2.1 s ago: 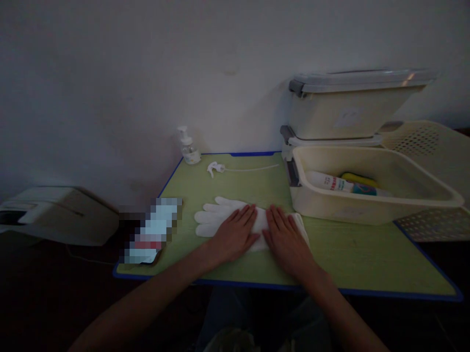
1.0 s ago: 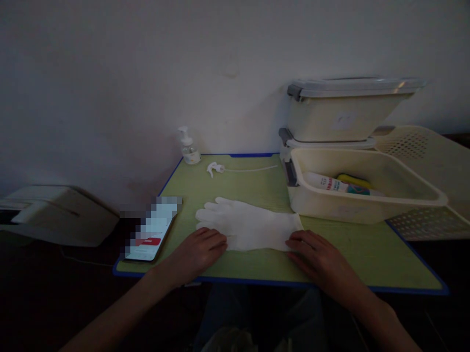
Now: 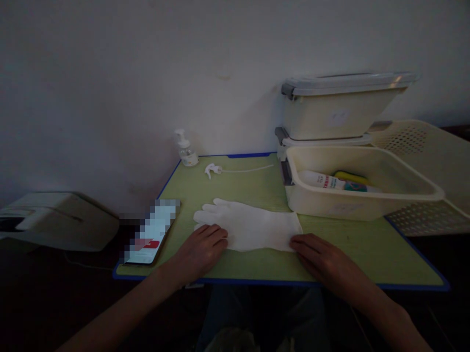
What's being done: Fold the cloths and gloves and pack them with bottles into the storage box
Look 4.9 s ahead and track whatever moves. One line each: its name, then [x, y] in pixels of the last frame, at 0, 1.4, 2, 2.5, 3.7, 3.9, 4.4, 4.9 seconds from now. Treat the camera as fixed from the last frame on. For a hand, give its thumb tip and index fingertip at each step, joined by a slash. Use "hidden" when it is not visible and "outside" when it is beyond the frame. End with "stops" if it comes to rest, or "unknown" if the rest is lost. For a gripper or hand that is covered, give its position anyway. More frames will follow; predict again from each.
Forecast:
white glove: [248, 227] [252, 230] [253, 229] [249, 225] [213, 224] [215, 224] [219, 220] [219, 221]
left hand: [221, 244]/[224, 248] [222, 227]/[228, 226] [229, 229]/[237, 235] [232, 257]/[244, 238] [232, 265]/[238, 247] [229, 266]/[234, 250] [202, 226]/[203, 223] [202, 224]/[196, 199]
right hand: [302, 251]/[288, 247] [310, 255]/[294, 251] [313, 256]/[299, 252] [304, 242]/[291, 237] [233, 233]/[228, 233] [236, 239]/[232, 239] [237, 243]/[235, 240] [241, 242]/[229, 236]

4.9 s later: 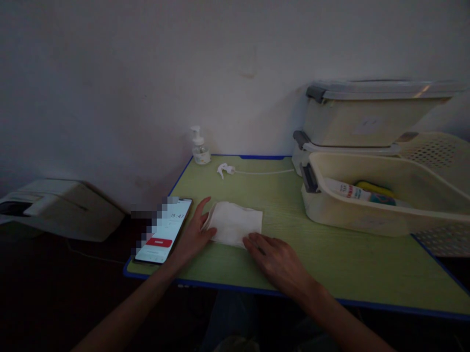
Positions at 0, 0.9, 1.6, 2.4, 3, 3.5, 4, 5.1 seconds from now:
white glove: [234, 224] [236, 226] [239, 223] [240, 216] [260, 239] [261, 235] [266, 237] [260, 236]
left hand: [217, 226]/[210, 199] [214, 216]/[218, 205] [227, 238]/[238, 227] [216, 225]/[230, 220] [242, 217]/[240, 217] [242, 214]/[245, 208] [264, 246]/[267, 219] [237, 248]/[241, 246]
right hand: [257, 248]/[245, 241] [255, 252]/[246, 244] [258, 247]/[250, 243] [258, 225]/[255, 227] [281, 213]/[279, 209] [277, 216]/[270, 212] [275, 218]/[269, 217] [274, 217]/[269, 217]

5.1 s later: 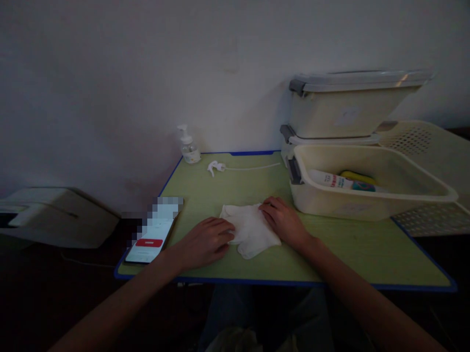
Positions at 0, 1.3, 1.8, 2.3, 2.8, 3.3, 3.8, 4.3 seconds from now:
white glove: [250, 230] [248, 224] [256, 223] [257, 223] [248, 217] [248, 218] [249, 219] [265, 217]
left hand: [227, 242]/[231, 240] [244, 249]/[247, 251] [252, 221]/[255, 223] [250, 223]/[254, 214] [254, 236]/[256, 235] [246, 243]/[259, 230] [247, 249]/[257, 237] [281, 265]/[279, 233]
right hand: [263, 211]/[258, 210] [277, 246]/[266, 242] [276, 251]/[267, 242] [276, 250]/[266, 242] [276, 250]/[265, 241] [275, 236]/[275, 221] [271, 232]/[269, 211] [293, 221]/[292, 205]

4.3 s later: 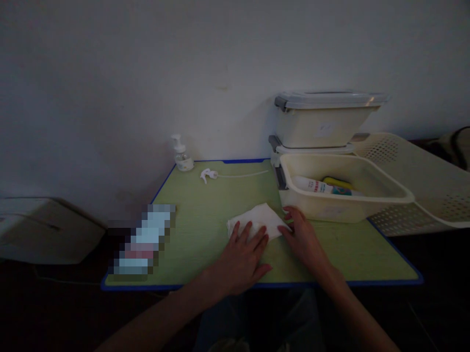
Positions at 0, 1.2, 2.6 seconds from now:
white glove: [256, 222] [261, 232] [246, 231]
left hand: [270, 267]/[269, 237] [257, 220]/[261, 216] [245, 218]/[246, 217]
right hand: [281, 225]/[280, 210] [268, 231]/[278, 208] [264, 230]/[252, 213]

